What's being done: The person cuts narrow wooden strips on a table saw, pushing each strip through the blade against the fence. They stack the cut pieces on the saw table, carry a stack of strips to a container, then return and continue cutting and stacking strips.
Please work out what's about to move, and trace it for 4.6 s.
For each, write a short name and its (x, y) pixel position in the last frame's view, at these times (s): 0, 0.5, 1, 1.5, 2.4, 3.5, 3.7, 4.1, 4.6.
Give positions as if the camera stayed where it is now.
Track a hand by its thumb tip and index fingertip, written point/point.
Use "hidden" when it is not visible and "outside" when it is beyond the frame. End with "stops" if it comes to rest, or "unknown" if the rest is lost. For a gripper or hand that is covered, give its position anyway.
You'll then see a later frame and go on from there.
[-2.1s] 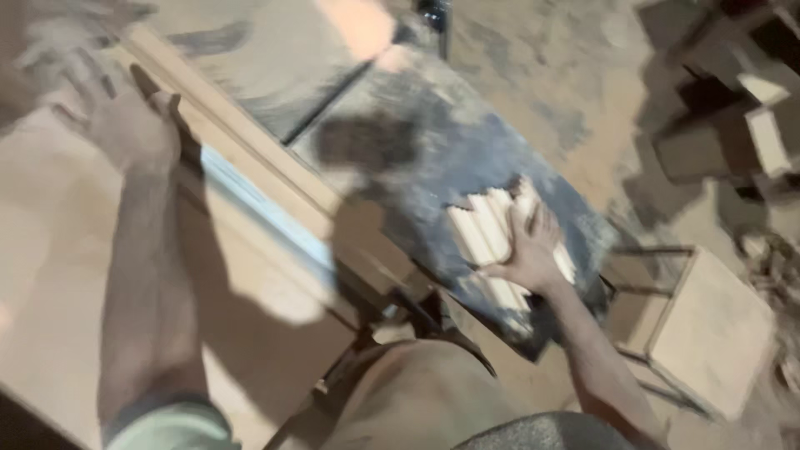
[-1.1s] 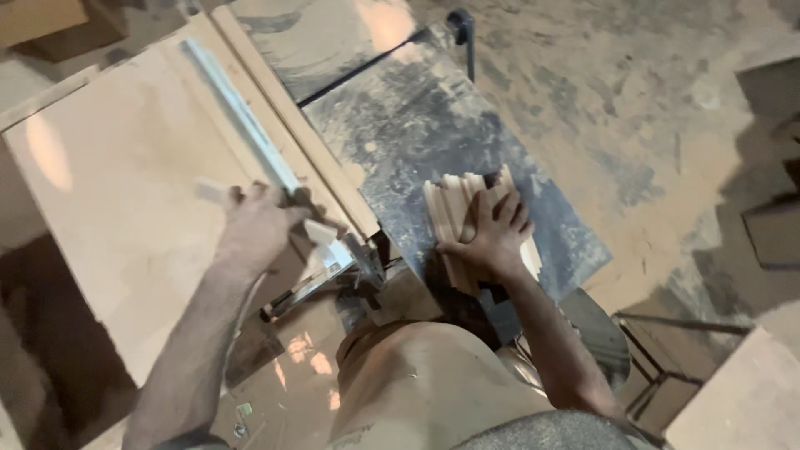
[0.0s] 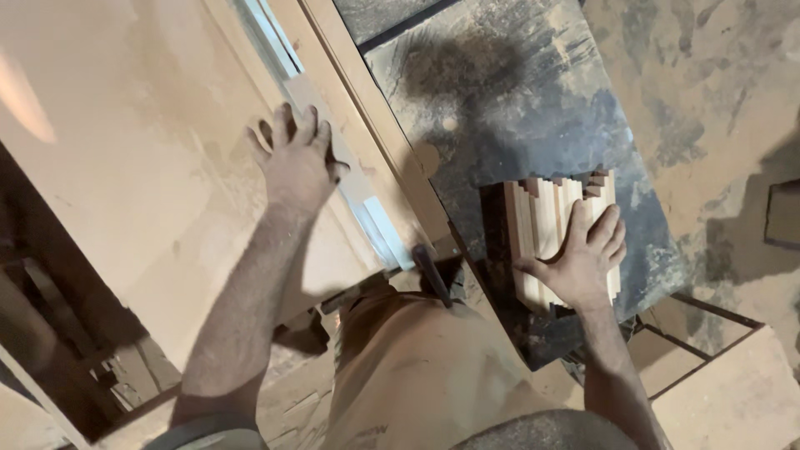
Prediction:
stack of wooden strips: (559, 238) (557, 241) (552, 230) (544, 223) (552, 220) (551, 238) (552, 239) (550, 228) (540, 219)
wooden strip: (329, 140) (255, 8) hidden hidden hidden hidden hidden hidden hidden
wooden strip: hidden hidden hidden (484, 198) (355, 200) (267, 37) outside hidden hidden
wooden strip: hidden hidden hidden hidden hidden hidden hidden (511, 228) (467, 203)
left hand: (341, 173)/(321, 123) (267, 28)/outside (497, 187)/(477, 191) (489, 187)/(479, 193) (369, 216)/(345, 180) (283, 64)/(259, 24) outside (500, 202)/(483, 201) (420, 182)/(410, 169)
right hand: (519, 263)/(585, 203) (514, 263)/(582, 207) (506, 250)/(577, 192) (503, 233)/(582, 178) (510, 231)/(582, 178) (512, 253)/(586, 200) (508, 246)/(586, 193) (507, 239)/(582, 185) (501, 231)/(567, 174)

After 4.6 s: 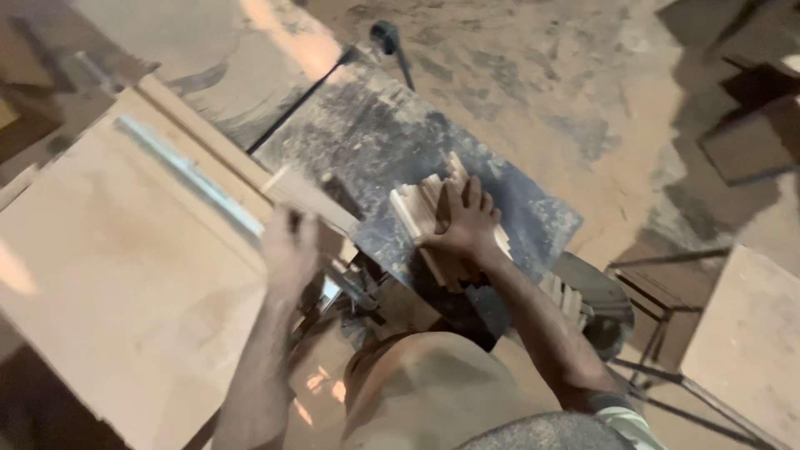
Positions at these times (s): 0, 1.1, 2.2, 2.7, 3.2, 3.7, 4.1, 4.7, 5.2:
stack of wooden strips: (446, 222) (458, 220) (461, 227) (456, 219) (446, 215) (448, 214) (456, 219) (468, 228) (457, 229)
wooden strip: (312, 202) (273, 245) (88, 93) (118, 123) (118, 123) (118, 123) (118, 123) (118, 123) hidden
wooden strip: hidden hidden hidden (414, 223) (311, 216) (277, 255) (287, 253) (209, 190) (121, 122)
left hand: (311, 219)/(304, 214) (308, 270)/(279, 239) (182, 123)/(160, 121) (425, 211)/(413, 218) (304, 217)/(311, 207) (293, 272)/(281, 241) (314, 274)/(284, 245) (241, 217)/(207, 184) (219, 142)/(207, 138)
right hand: (418, 245)/(450, 181) (433, 246)/(459, 179) (433, 256)/(463, 188) (432, 248)/(458, 181) (420, 240)/(446, 174) (422, 239)/(446, 171) (433, 246)/(456, 179) (444, 262)/(470, 197) (431, 260)/(460, 194)

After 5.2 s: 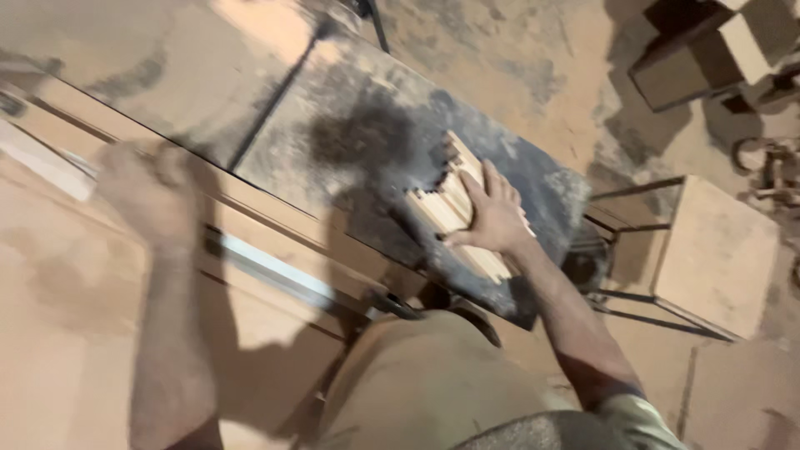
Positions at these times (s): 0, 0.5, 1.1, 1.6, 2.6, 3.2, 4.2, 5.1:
stack of wooden strips: (468, 210) (458, 202) (454, 200) (460, 200) (468, 206) (461, 201) (451, 194) (470, 209)
wooden strip: hidden (420, 215) (279, 302) (302, 267) (40, 163) (53, 154) stops
wooden strip with printed markings: hidden hidden hidden hidden hidden (425, 218) (297, 273) (163, 204)
left hand: (186, 160)/(168, 157) (428, 214)/(419, 219) (301, 316)/(301, 294) (325, 287)/(285, 266) (73, 157)/(66, 150) (426, 211)/(416, 213) (308, 282)/(287, 264) (180, 219)/(147, 194)
right hand: (447, 246)/(465, 173) (446, 238)/(462, 165) (434, 235)/(447, 161) (446, 238)/(457, 165) (454, 248)/(470, 175) (451, 235)/(460, 160) (440, 225)/(448, 154) (462, 241)/(475, 166)

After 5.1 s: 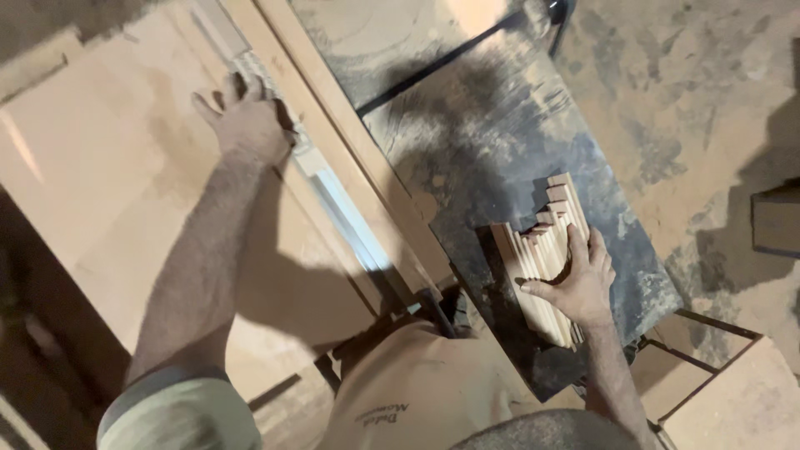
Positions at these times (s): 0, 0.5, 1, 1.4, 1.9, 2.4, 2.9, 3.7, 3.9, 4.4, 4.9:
stack of wooden strips: (546, 262) (532, 257) (550, 256) (545, 244) (590, 279) (562, 249) (547, 245) (544, 250) (546, 253) (551, 250) (553, 254)
wooden strip with printed markings: (278, 112) (243, 56) (243, 56) (243, 56) (243, 56) (243, 56) (243, 56) (243, 56) (243, 56) (243, 56) hidden
wooden strip: hidden hidden (527, 308) (528, 315) (563, 338) (520, 363) (375, 353) (383, 272) (369, 251) (294, 136) (289, 131)
left hand: (283, 132)/(267, 95) (440, 193)/(422, 198) (496, 244)/(480, 195) (495, 253)/(469, 201) (500, 279)/(498, 234) (446, 284)/(449, 243) (336, 278)/(342, 252) (373, 231)/(356, 209) (365, 225)/(350, 201) (314, 140)/(295, 114) (331, 82)/(308, 55)
right hand: (521, 288)/(574, 226) (511, 278)/(566, 220) (520, 277)/(568, 218) (510, 265)/(554, 198) (543, 314)/(621, 273) (540, 283)/(602, 227) (521, 270)/(558, 215) (519, 279)/(557, 222) (522, 287)/(558, 229) (534, 299)/(573, 245) (522, 280)/(580, 236)

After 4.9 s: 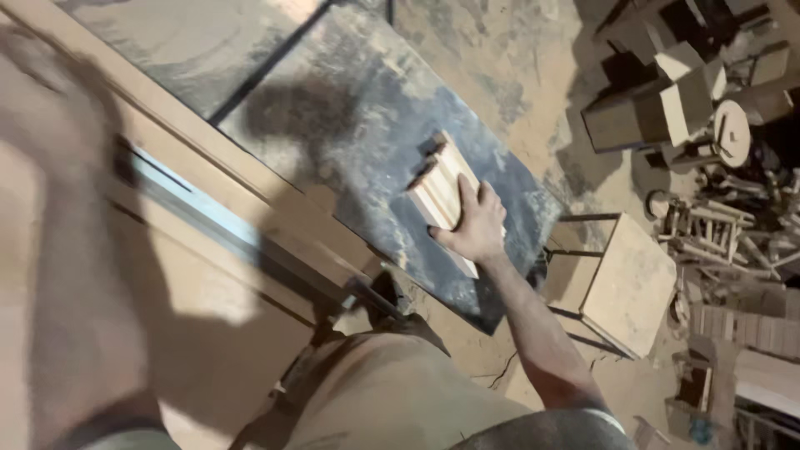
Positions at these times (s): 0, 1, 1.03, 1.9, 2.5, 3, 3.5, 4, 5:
stack of wooden strips: (450, 200) (426, 183) (426, 182) (438, 190) (451, 196) (439, 187) (425, 182) (420, 179) (448, 197)
wooden strip: (125, 153) (90, 133) (90, 133) (90, 133) hidden hidden hidden hidden hidden
wooden strip: hidden (271, 275) (264, 281) (270, 246) (65, 103) (21, 86) stops
wooden strip: hidden hidden hidden hidden hidden hidden (360, 182) (245, 238) (156, 171)
left hand: (162, 92)/(121, 69) (249, 255)/(235, 252) (237, 261)/(221, 259) (260, 235)/(237, 218) (50, 84)/(28, 68) (395, 173)/(373, 175) (365, 186)/(364, 187) (248, 235)/(242, 233) (148, 165)/(112, 140)
right hand: (433, 233)/(465, 177) (414, 219)/(437, 159) (413, 220)/(436, 159) (436, 229)/(454, 175) (442, 237)/(467, 185) (427, 227)/(455, 167) (417, 215)/(441, 162) (409, 212)/(430, 157) (441, 237)/(464, 187)

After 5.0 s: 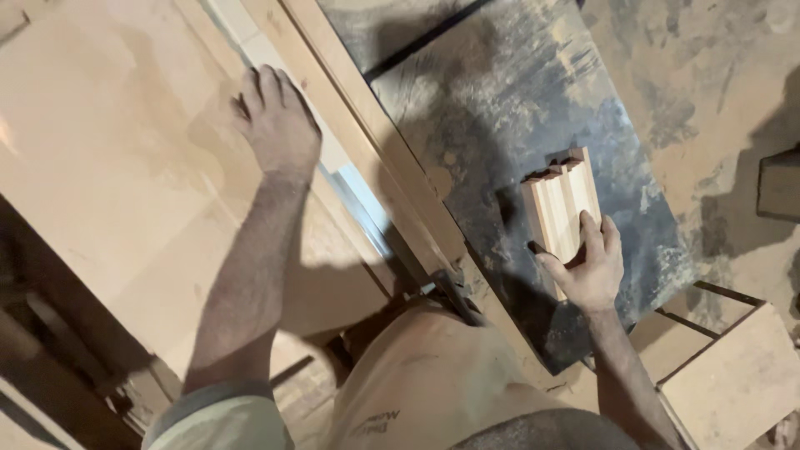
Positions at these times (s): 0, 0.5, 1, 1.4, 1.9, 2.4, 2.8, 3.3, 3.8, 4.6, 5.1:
stack of wooden strips: (565, 219) (558, 211) (553, 197) (543, 187) (550, 191) (559, 198) (567, 215) (568, 214) (583, 203) (566, 188) (571, 190)
wooden strip: (300, 103) outside outside outside outside outside outside hidden hidden hidden hidden
wooden strip: hidden hidden (526, 220) (422, 261) (377, 246) (385, 224) (345, 169) (238, 17) (249, 33) stops
wooden strip: hidden hidden hidden hidden hidden hidden hidden (516, 239) (516, 239) (417, 263) (378, 226)
left hand: (296, 97)/(275, 66) outside (529, 186)/(505, 181) (399, 203)/(400, 177) (370, 223)/(372, 204) (376, 207)/(359, 184) (344, 167)/(324, 139) outside (476, 186)/(457, 158) (404, 273)/(371, 220) (363, 220)/(355, 193)
right hand: (539, 257)/(589, 215) (532, 249)/(583, 207) (533, 234)/(576, 184) (528, 218)/(565, 180) (534, 220)/(572, 177) (545, 231)/(590, 187) (550, 251)/(600, 205) (547, 247)/(600, 204) (561, 233)/(615, 191) (544, 217)/(588, 181) (552, 218)/(594, 177)

